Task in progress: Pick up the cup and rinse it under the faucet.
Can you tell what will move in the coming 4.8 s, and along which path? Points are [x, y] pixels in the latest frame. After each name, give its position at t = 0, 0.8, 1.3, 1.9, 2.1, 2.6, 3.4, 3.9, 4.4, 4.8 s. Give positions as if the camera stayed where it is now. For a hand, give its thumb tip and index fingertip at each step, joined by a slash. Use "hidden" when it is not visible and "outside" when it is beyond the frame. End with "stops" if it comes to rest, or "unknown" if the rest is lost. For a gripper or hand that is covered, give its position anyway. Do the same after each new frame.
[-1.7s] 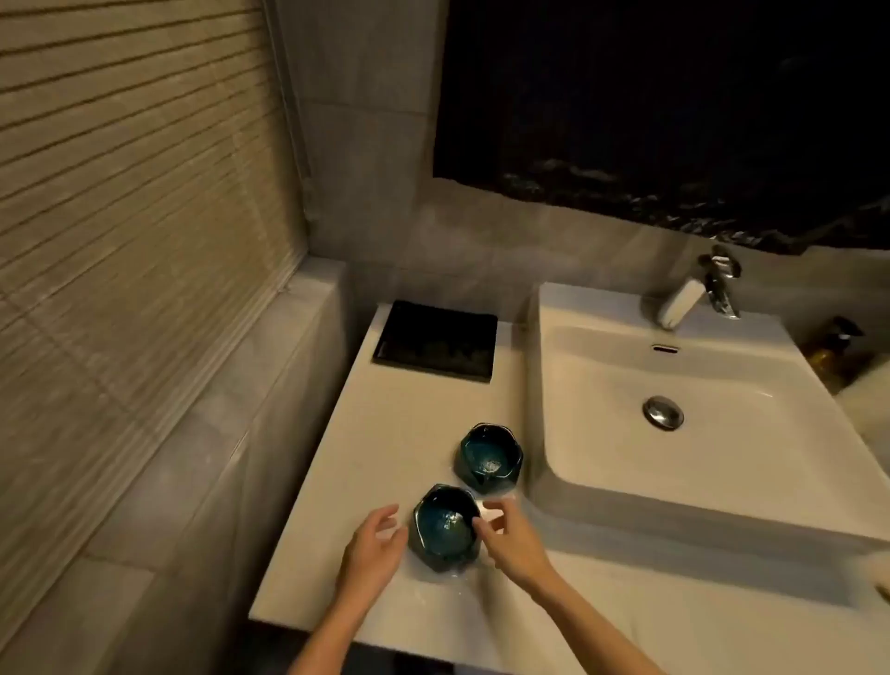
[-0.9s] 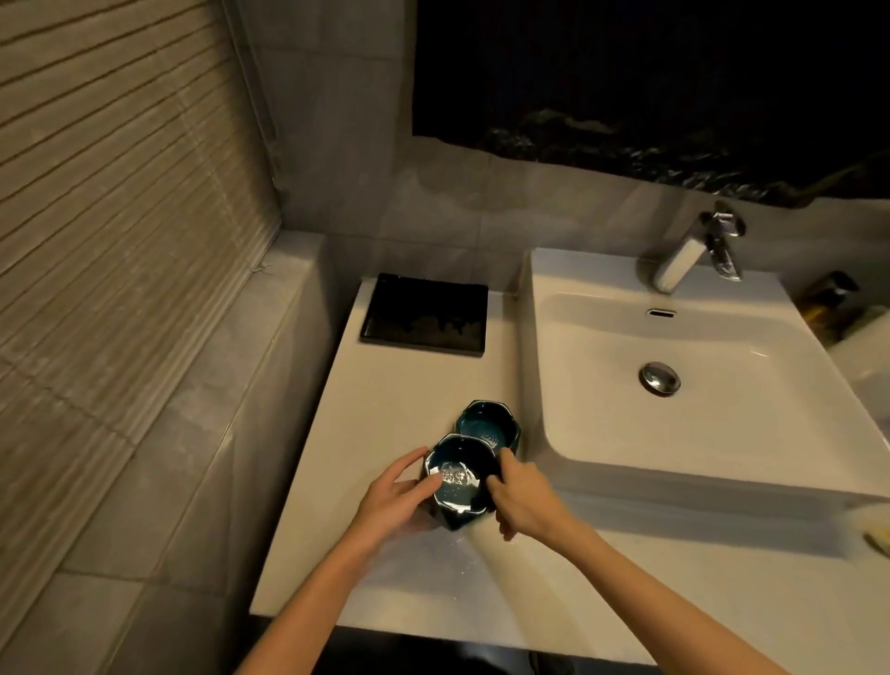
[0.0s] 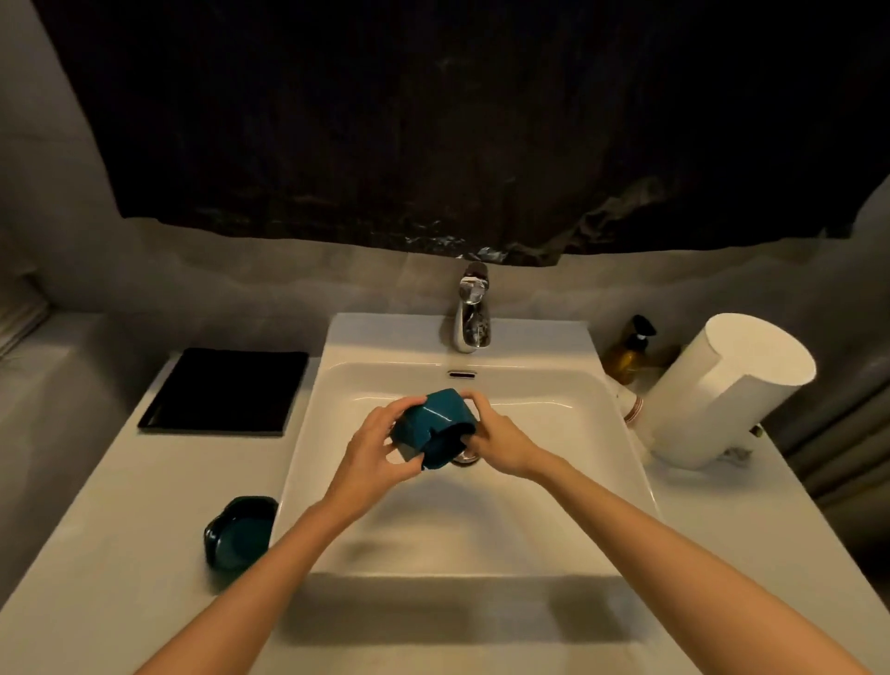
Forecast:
teal faceted ceramic cup: [435, 429] [437, 420] [460, 395] [464, 383] [465, 387] [467, 398] stops
left hand: [427, 460]/[424, 401] [421, 419]/[406, 387] [445, 390]/[438, 370] [453, 373]/[450, 371] [453, 376]/[448, 375] [457, 391]/[447, 362] [453, 388]/[450, 363] [455, 388]/[450, 362] [453, 384]/[449, 356] [452, 387]/[448, 353]
right hand: [466, 433]/[455, 399] [485, 388]/[481, 388] [462, 308]/[460, 281] [466, 282]/[464, 271] [470, 282]/[465, 258] [482, 430]/[461, 408] [458, 425]/[451, 383] [470, 416]/[454, 379] [472, 415]/[453, 379] [459, 425]/[439, 387]

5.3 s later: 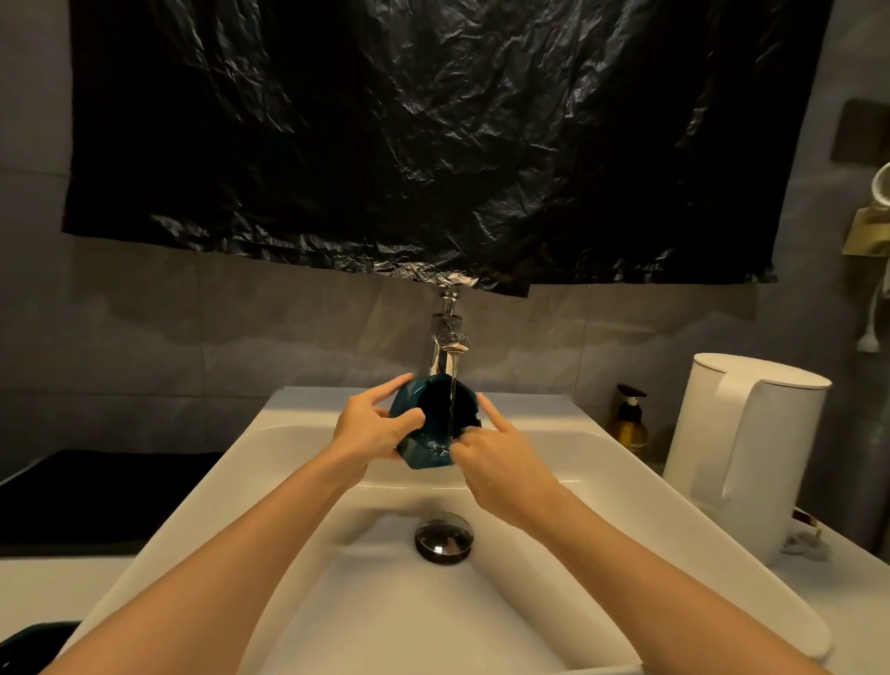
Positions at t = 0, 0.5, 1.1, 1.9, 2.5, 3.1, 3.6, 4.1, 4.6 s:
teal faceted ceramic cup: [434, 422] [433, 426] [438, 436] [476, 449] [487, 463] [432, 469] [432, 445] [420, 462] [429, 460]
left hand: [423, 415]/[412, 374] [420, 421]/[412, 373] [422, 411]/[424, 395] [449, 446]/[452, 439] [466, 474]/[471, 452] [437, 426]/[428, 433] [439, 415]/[430, 415] [424, 426]/[432, 420] [438, 422]/[443, 410]
right hand: [465, 459]/[452, 451] [458, 469]/[426, 450] [422, 487]/[410, 454] [494, 427]/[489, 412] [508, 433]/[491, 426] [454, 448]/[453, 455] [448, 447]/[440, 446] [434, 483]/[421, 459] [454, 451]/[446, 451]

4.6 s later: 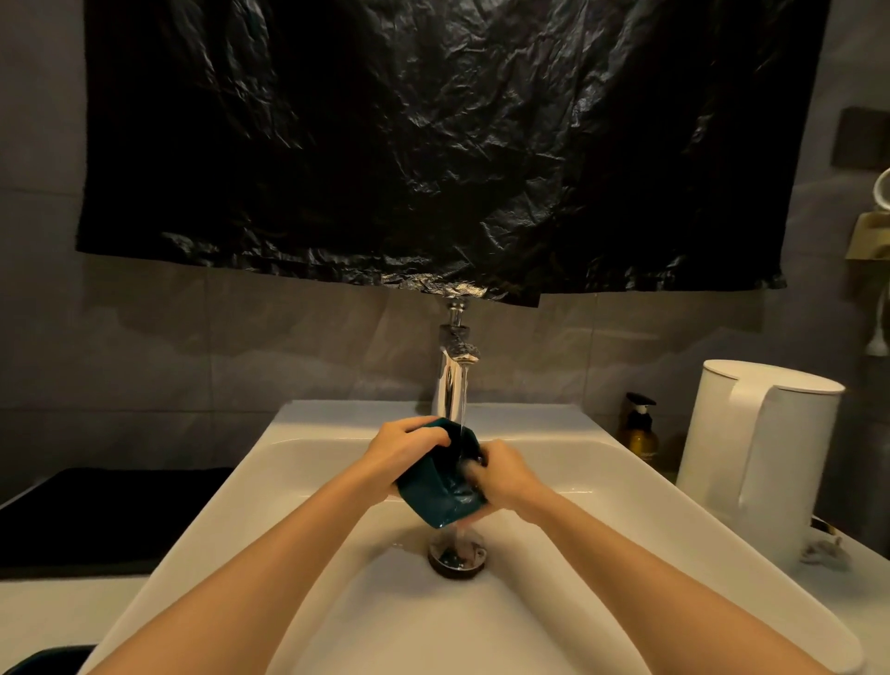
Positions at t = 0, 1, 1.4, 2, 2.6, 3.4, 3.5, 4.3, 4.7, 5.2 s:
teal faceted ceramic cup: [441, 472] [444, 464] [437, 477] [443, 473] [446, 466] [446, 455] [452, 445] [444, 458] [489, 500] [478, 466]
left hand: [449, 433]/[454, 421] [439, 430]/[448, 409] [438, 438]/[451, 425] [447, 435]/[456, 426] [444, 433]/[451, 418] [460, 422]/[447, 409] [465, 428]/[444, 402] [434, 431]/[447, 413] [479, 464]/[457, 456] [479, 464]/[469, 468]
right hand: [465, 462]/[457, 462] [468, 451]/[457, 453] [471, 462]/[461, 466] [475, 457]/[468, 462] [471, 443]/[469, 459] [457, 456]/[452, 454] [454, 457]/[452, 457] [467, 456]/[452, 453] [490, 460]/[495, 473] [498, 436]/[502, 434]

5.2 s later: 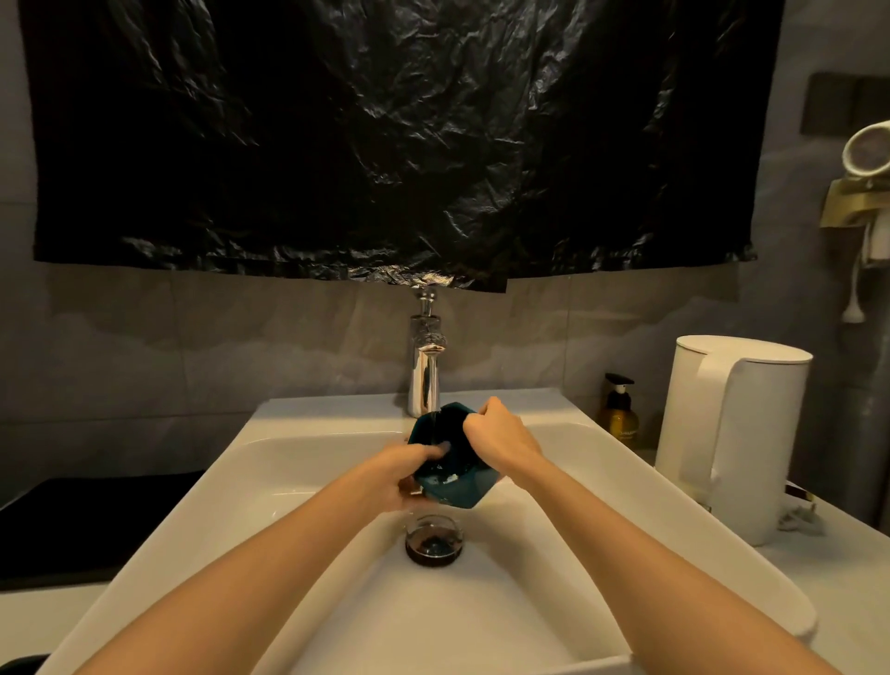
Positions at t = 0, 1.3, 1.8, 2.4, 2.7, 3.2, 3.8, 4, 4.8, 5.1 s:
teal faceted ceramic cup: [453, 455] [455, 472] [449, 483] [444, 441] [424, 440] [456, 418] [440, 428] [429, 438] [435, 443] [446, 439]
left hand: [454, 453]/[446, 458] [431, 439]/[448, 422] [440, 434]/[448, 432] [431, 450]/[431, 452] [415, 423]/[412, 430] [432, 386]/[448, 405] [426, 394]/[435, 397] [421, 400]/[426, 404] [433, 410]/[438, 411] [453, 402]/[448, 409]
right hand: [471, 424]/[476, 421] [466, 432]/[466, 444] [463, 439]/[461, 455] [466, 414]/[465, 405] [439, 443]/[442, 421] [459, 420]/[474, 398] [419, 408]/[428, 379] [430, 403]/[419, 391] [445, 389]/[420, 433] [449, 387]/[428, 435]

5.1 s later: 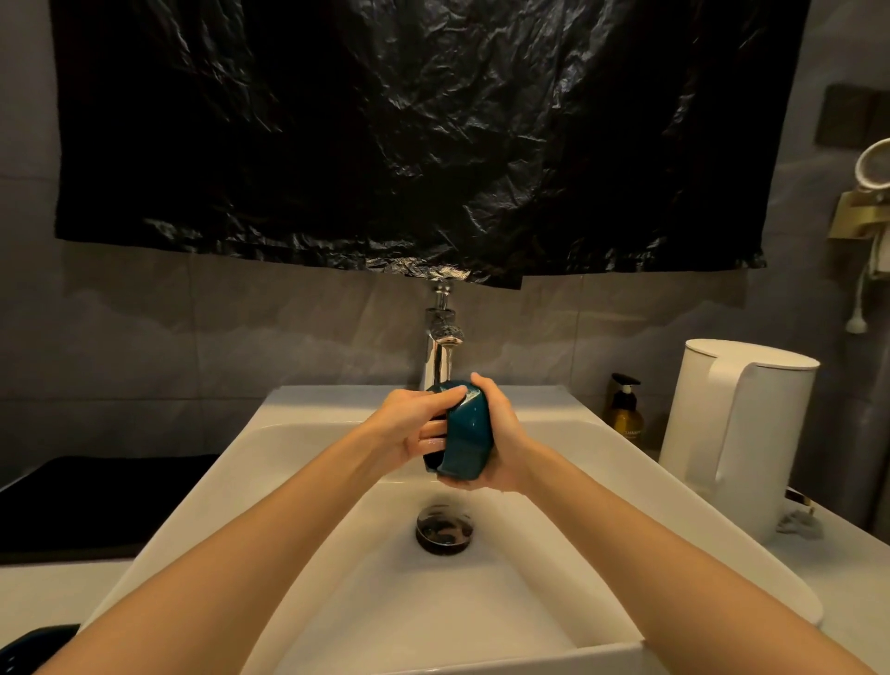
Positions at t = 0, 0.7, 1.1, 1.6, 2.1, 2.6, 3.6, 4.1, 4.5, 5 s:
teal faceted ceramic cup: [459, 430] [446, 437] [448, 436] [443, 439] [464, 440] [444, 434] [449, 430] [455, 423] [454, 424] [448, 428]
left hand: [468, 394]/[462, 401] [461, 436]/[461, 418] [464, 445]/[467, 419] [448, 376]/[459, 397] [470, 422]/[469, 413] [462, 439]/[463, 415] [462, 457]/[468, 423] [463, 394]/[468, 399] [457, 381]/[460, 390] [454, 379]/[457, 384]
right hand: [463, 379]/[440, 427] [445, 397]/[434, 405] [441, 389]/[432, 399] [448, 376]/[438, 377] [444, 385]/[443, 381] [453, 383]/[439, 375] [455, 378]/[439, 388] [459, 377]/[436, 405] [458, 382]/[447, 369] [453, 382]/[439, 376]

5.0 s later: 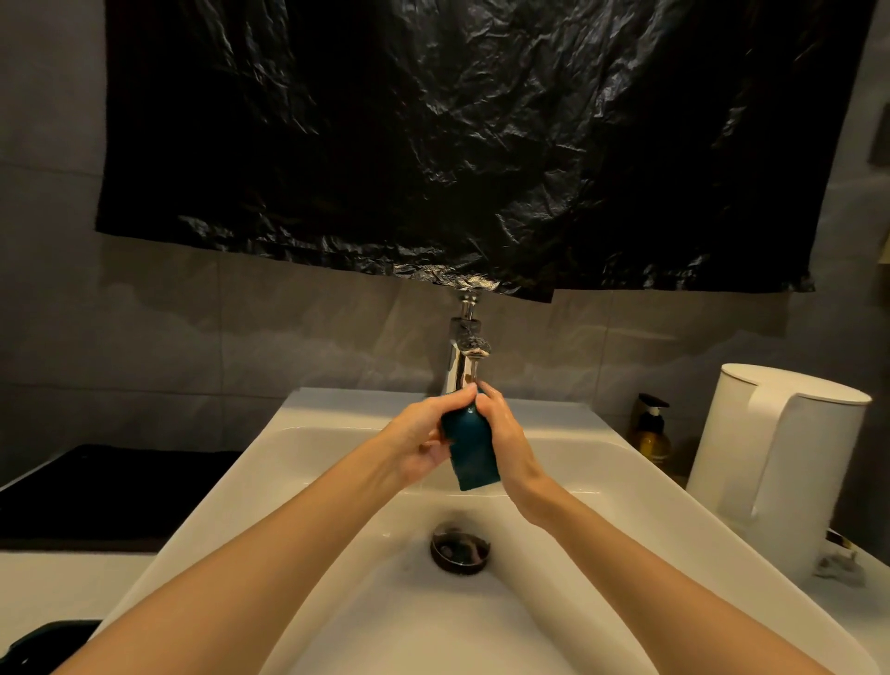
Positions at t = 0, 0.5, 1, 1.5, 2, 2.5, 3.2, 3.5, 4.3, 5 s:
teal faceted ceramic cup: [470, 443] [477, 442] [472, 439] [486, 446] [459, 448] [459, 453] [455, 447] [461, 447] [449, 444] [431, 420]
left hand: [479, 392]/[481, 397] [490, 425]/[496, 423] [491, 438]/[495, 426] [501, 433]/[507, 429] [445, 379]/[460, 413] [455, 391]/[463, 414] [450, 386]/[461, 411] [440, 387]/[460, 417] [463, 406]/[463, 408] [430, 383]/[437, 406]
right hand: [478, 396]/[463, 388] [474, 395]/[468, 389] [483, 394]/[472, 382] [496, 394]/[466, 421] [467, 386]/[461, 390] [471, 394]/[456, 411] [476, 385]/[452, 411] [467, 385]/[449, 414] [463, 399]/[448, 419] [460, 397]/[439, 391]

